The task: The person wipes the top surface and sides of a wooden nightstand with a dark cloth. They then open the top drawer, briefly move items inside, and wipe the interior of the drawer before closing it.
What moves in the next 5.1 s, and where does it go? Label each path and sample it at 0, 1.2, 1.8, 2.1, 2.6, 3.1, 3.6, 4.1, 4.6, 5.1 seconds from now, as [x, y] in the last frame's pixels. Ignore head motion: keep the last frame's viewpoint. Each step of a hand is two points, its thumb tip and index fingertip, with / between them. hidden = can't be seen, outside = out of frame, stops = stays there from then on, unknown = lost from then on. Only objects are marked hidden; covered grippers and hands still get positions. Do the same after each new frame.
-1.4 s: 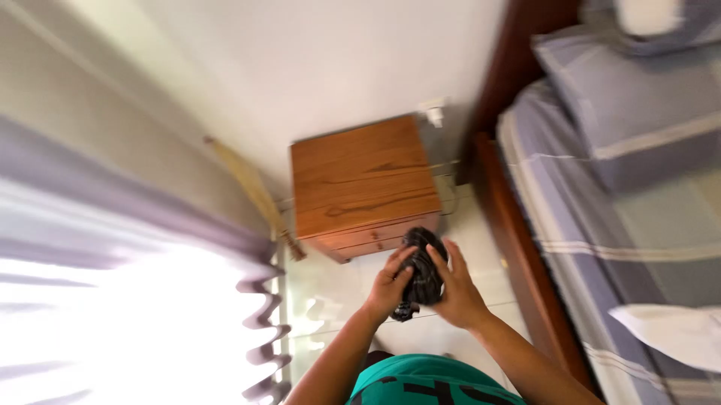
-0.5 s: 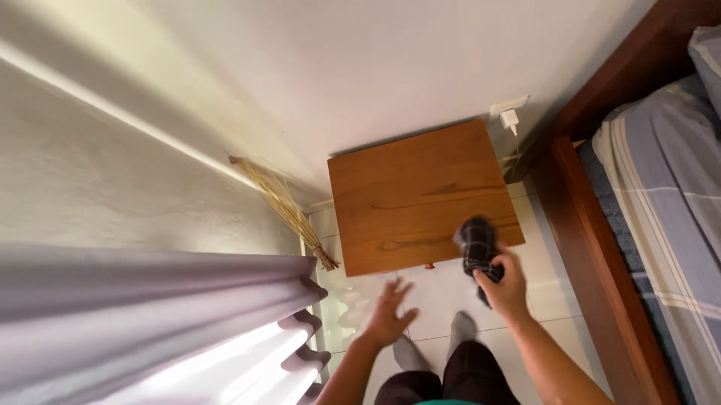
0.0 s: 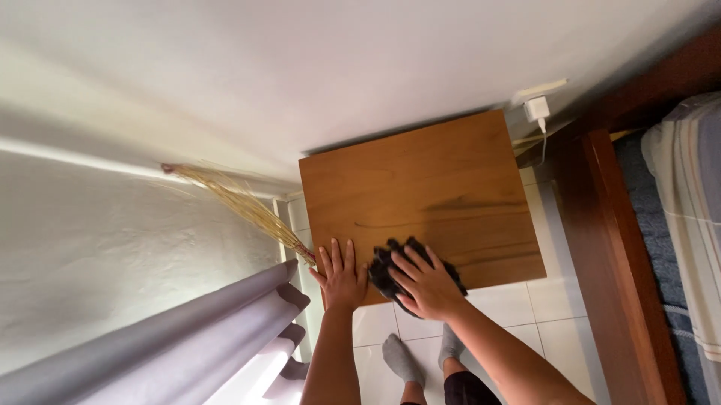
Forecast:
dark checked cloth: [408, 272] [479, 138] [489, 135] [450, 234] [362, 222] [337, 175] [501, 140] [453, 182] [487, 226] [437, 262]
left hand: [364, 266]/[347, 241] [362, 254]/[323, 235] [362, 255]/[322, 235] [360, 255]/[322, 235] [357, 256]/[320, 234] [361, 259]/[321, 237] [362, 258]/[321, 237] [361, 256]/[321, 233] [355, 260]/[315, 237] [347, 260]/[307, 239]
right hand: [402, 288]/[399, 258] [464, 145]/[480, 131] [465, 155]/[484, 131] [459, 263]/[442, 239] [362, 247]/[360, 220] [324, 198]/[323, 163] [474, 150]/[499, 146] [439, 194]/[463, 171] [467, 253]/[476, 222] [432, 281]/[434, 254]

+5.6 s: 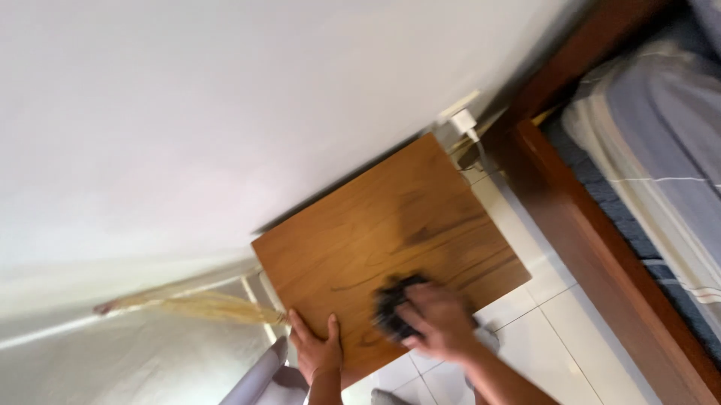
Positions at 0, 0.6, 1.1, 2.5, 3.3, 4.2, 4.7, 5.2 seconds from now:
dark checked cloth: [406, 307] [386, 293] [371, 306] [309, 226] [285, 256] [294, 306] [300, 299] [314, 274]
left hand: [332, 318]/[287, 312] [336, 316]/[292, 309] [429, 321]/[407, 292] [337, 222]/[314, 201] [313, 254]/[291, 233] [316, 310]/[292, 292] [328, 308]/[309, 288] [339, 287]/[324, 266]
right hand: [406, 337]/[402, 303] [416, 271]/[414, 269] [442, 234]/[451, 207] [446, 236]/[461, 210] [448, 239]/[461, 211] [438, 229]/[452, 200] stops

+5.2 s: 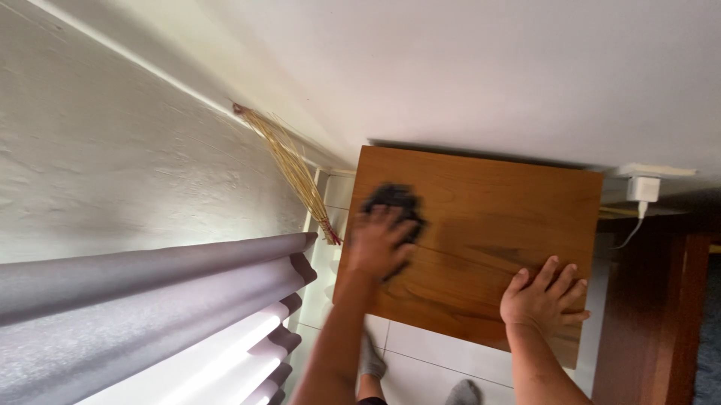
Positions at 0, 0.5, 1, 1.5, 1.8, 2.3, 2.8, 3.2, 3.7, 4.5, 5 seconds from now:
dark checked cloth: [392, 223] [458, 251] [453, 277] [418, 272] [381, 184] [459, 280] [462, 262] [559, 278] [501, 221] [541, 251] [462, 193]
left hand: [413, 249]/[412, 223] [466, 288]/[473, 266] [458, 315]/[472, 294] [414, 307]/[434, 290] [403, 198]/[404, 174] [382, 250]/[374, 222] [379, 256]/[373, 225] stops
right hand: [526, 271]/[556, 258] [525, 271]/[555, 257] [522, 270]/[552, 256] [516, 273]/[546, 260] [516, 281]/[545, 268] [514, 283]/[543, 267] [431, 263]/[456, 245] [513, 254]/[541, 246] [504, 221]/[524, 201] [539, 251]/[569, 239] [454, 206]/[479, 168]

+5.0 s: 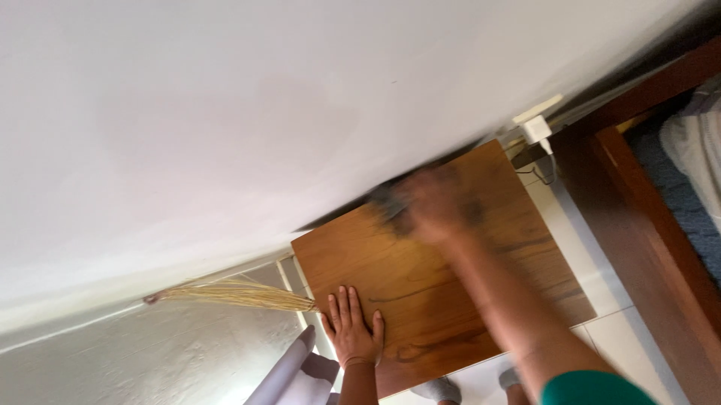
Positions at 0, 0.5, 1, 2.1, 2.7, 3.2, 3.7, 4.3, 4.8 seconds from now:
dark checked cloth: [411, 202] [449, 253] [471, 277] [490, 302] [443, 346] [405, 368] [474, 333] [422, 334] [429, 224]
left hand: [376, 311]/[348, 287] [380, 314]/[352, 288] [384, 309]/[358, 286] [386, 328]/[368, 304] [392, 369]/[391, 349] outside/[364, 385] [401, 396]/[385, 372] [402, 392]/[377, 368] [413, 403]/[385, 358]
right hand: [409, 227]/[408, 181] [446, 267]/[444, 232] [476, 301]/[466, 272] [499, 327]/[492, 304] [459, 383]/[457, 369] [421, 404]/[408, 392] [472, 378]/[471, 352] [432, 387]/[415, 361] [402, 256]/[409, 222]

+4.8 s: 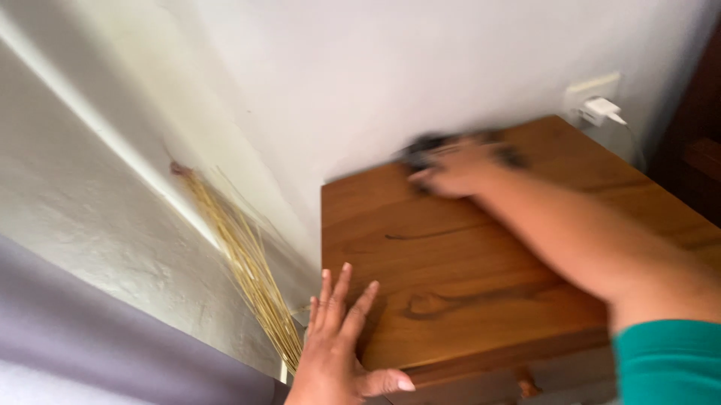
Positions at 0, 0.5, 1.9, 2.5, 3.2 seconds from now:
dark checked cloth: [448, 158] [557, 139] [370, 327] [448, 254] [364, 310]
left hand: [409, 390]/[369, 285] [407, 373]/[363, 282] [411, 329]/[396, 287] [500, 255]/[489, 216] [383, 314]/[378, 274]
right hand: [412, 177]/[425, 153] [528, 148]/[554, 129] [548, 256]/[547, 241] [539, 271]/[531, 252] [533, 272]/[536, 254]

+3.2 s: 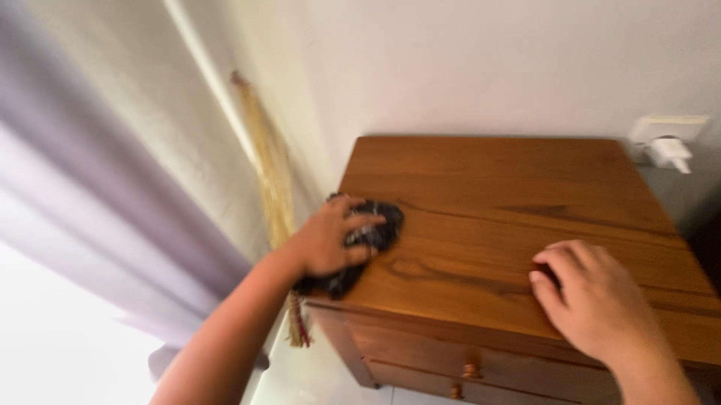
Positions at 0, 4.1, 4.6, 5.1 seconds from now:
dark checked cloth: [351, 243] [410, 214] [395, 337] [409, 294]
left hand: [368, 254]/[379, 218] [410, 218]/[403, 204] [398, 332]/[401, 324] [407, 286]/[406, 278]

